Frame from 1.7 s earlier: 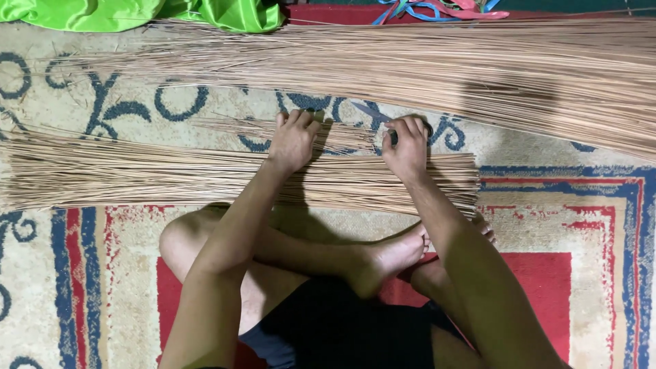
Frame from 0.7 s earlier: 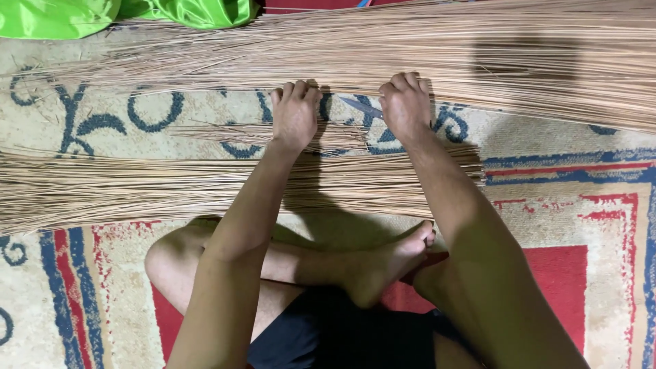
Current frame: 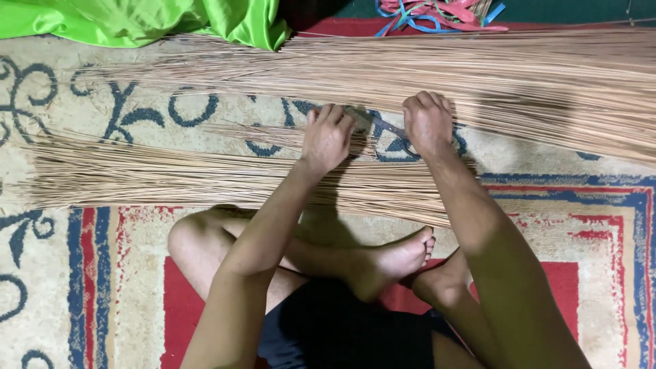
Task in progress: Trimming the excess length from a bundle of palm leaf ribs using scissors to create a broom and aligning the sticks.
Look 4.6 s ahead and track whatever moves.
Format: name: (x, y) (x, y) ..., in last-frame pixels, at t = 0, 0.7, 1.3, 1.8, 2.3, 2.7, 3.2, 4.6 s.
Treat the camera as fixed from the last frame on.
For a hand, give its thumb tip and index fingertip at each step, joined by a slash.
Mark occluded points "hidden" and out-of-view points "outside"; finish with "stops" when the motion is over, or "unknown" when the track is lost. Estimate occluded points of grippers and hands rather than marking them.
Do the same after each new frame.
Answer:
few thin palm leaf ribs: (374, 111) (368, 157) (363, 161) (315, 162) (296, 167) (301, 163) (302, 157) (305, 157)
left hand: (353, 127)/(351, 126) (340, 161)/(344, 158) (372, 177)/(377, 176) (353, 172)/(353, 171) (408, 173)/(412, 173) (415, 175)/(411, 174) (411, 165)/(412, 167) (423, 165)/(428, 164)
right hand: (406, 110)/(408, 108) (438, 166)/(435, 162) (421, 172)/(420, 167) (445, 178)/(445, 177) (479, 185)/(474, 181) (478, 183)/(477, 181) (491, 181)/(489, 170) (522, 153)/(533, 143)

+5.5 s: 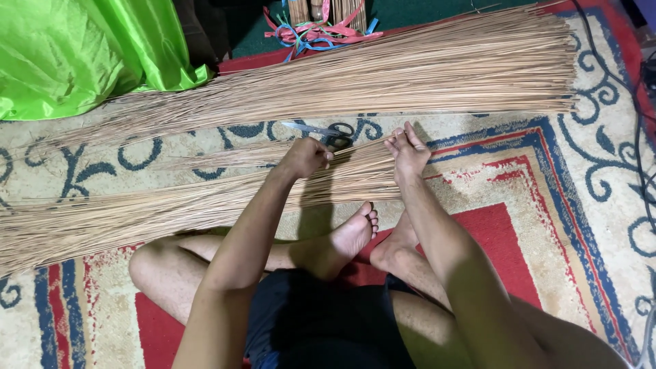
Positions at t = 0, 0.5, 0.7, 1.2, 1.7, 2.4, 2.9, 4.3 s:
few thin palm leaf ribs: (231, 173) (226, 174) (225, 175) (249, 172) (265, 169) (287, 166) (309, 172) (330, 174)
left hand: (329, 159)/(332, 164) (326, 165)/(325, 169) (325, 168)/(325, 170) (303, 170)/(308, 175) (292, 174)/(294, 174) (291, 175)/(296, 175) (317, 182)/(323, 182) (277, 184)/(283, 182)
right hand: (401, 131)/(411, 124) (347, 161)/(337, 151) (346, 168)/(341, 168) (359, 172)/(356, 166) (362, 167)/(359, 166) (370, 171)/(365, 165) (342, 181)/(336, 178) (337, 184)/(336, 186)

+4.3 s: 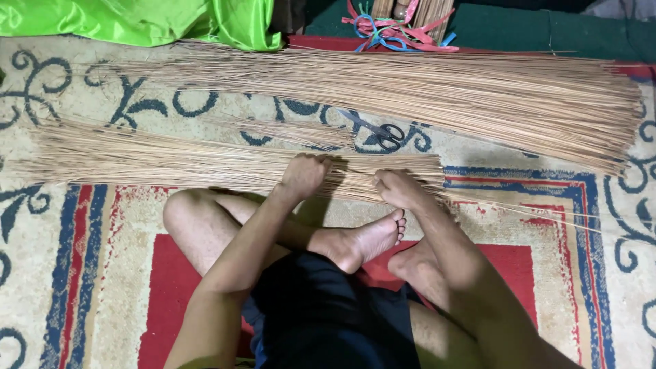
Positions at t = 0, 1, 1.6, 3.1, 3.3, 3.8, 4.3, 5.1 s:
black-handled scissors: (375, 129) (375, 129) (375, 129) (375, 129) (375, 129) (388, 146) (378, 139) (333, 146)
few thin palm leaf ribs: (374, 175) (350, 180) (362, 185) (368, 185) (370, 187) (377, 181) (375, 184) (361, 191)
left hand: (318, 170)/(323, 169) (257, 163)/(258, 151) (259, 164)/(262, 155) (326, 168)/(328, 161) (324, 169)/(326, 162) (308, 174)/(307, 169) (304, 171)/(303, 166) (323, 177)/(320, 176)
right hand: (381, 187)/(377, 189) (332, 182)/(331, 188) (337, 183)/(336, 192) (349, 177)/(348, 187) (362, 164)/(357, 171) (398, 157)/(403, 151) (390, 154)/(400, 153) (344, 162)/(361, 148)

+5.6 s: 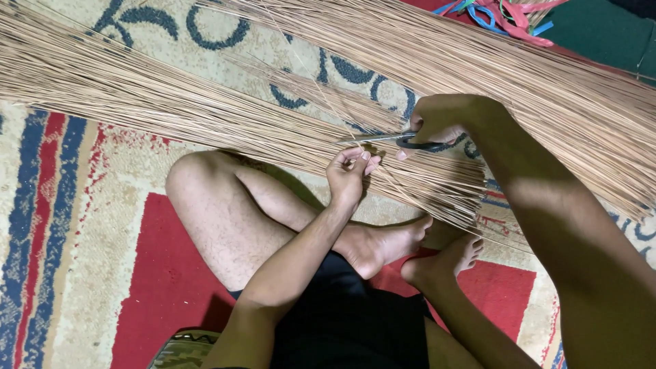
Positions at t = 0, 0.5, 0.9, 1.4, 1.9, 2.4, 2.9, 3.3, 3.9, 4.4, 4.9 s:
black-handled scissors: (396, 137) (396, 138) (395, 137) (395, 136) (411, 116) (418, 118) (425, 121) stops
few thin palm leaf ribs: (402, 188) (404, 190) (404, 190) (403, 190) (439, 208) (462, 215) (479, 209) (490, 212) (476, 197) (466, 201) (428, 168)
left hand: (364, 153)/(362, 150) (368, 157)/(365, 153) (367, 157)/(365, 153) (365, 156)/(363, 151) (361, 155)/(360, 152) (357, 153)/(353, 152) (320, 121)/(313, 119) (334, 129)/(313, 126) (332, 142)/(334, 138) (385, 181)/(390, 174) (299, 128)/(300, 118)
right hand: (407, 157)/(425, 146) (407, 157)/(427, 146) (408, 156)/(428, 147) (407, 157)/(430, 147) (428, 133)/(438, 130) (439, 137)/(443, 127) (424, 179)/(422, 186) (427, 178)/(421, 179) (442, 190)/(435, 189) (413, 189)/(403, 185) (447, 180)/(443, 173)

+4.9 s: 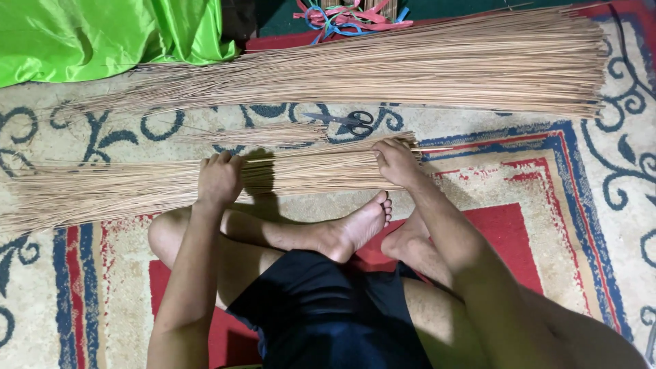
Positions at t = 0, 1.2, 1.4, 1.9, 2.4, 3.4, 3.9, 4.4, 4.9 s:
left hand: (238, 173)/(237, 166) (249, 175)/(247, 172) (252, 172)/(247, 172) (247, 176)/(245, 174) (273, 202)/(258, 164) (266, 196)/(258, 163) (266, 212)/(254, 161) (267, 209)/(258, 161) (278, 193)/(258, 157)
right hand: (377, 154)/(372, 151) (360, 167)/(358, 164) (362, 168)/(360, 165) (359, 167)/(357, 164) (345, 188)/(347, 160) (350, 184)/(350, 168) (350, 204)/(350, 146) (348, 202)/(341, 152) (341, 190)/(342, 148)

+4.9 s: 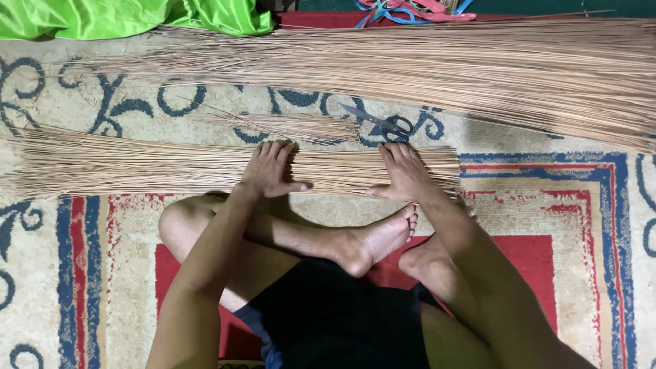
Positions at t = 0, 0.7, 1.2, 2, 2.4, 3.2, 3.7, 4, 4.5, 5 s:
single thin palm leaf rib: hidden hidden hidden (357, 98) (354, 100) (358, 136) (357, 145) (308, 146) (286, 146) (279, 129)
left hand: (308, 189)/(290, 146) (273, 142)/(270, 136) (276, 136)/(270, 135) (326, 114)/(324, 110) (327, 116)/(326, 112) (329, 135)/(328, 135) (372, 158)/(371, 156) (323, 151)/(324, 152) (356, 153)/(354, 152) (397, 132)/(393, 135)
right hand: (374, 194)/(382, 148) (360, 168)/(364, 145) (359, 168)/(362, 145) (381, 108)/(384, 104) (385, 107)/(385, 103) (403, 145)/(398, 141) (385, 158)/(384, 154) (428, 157)/(426, 152) (408, 158)/(403, 152) (464, 139)/(455, 137)

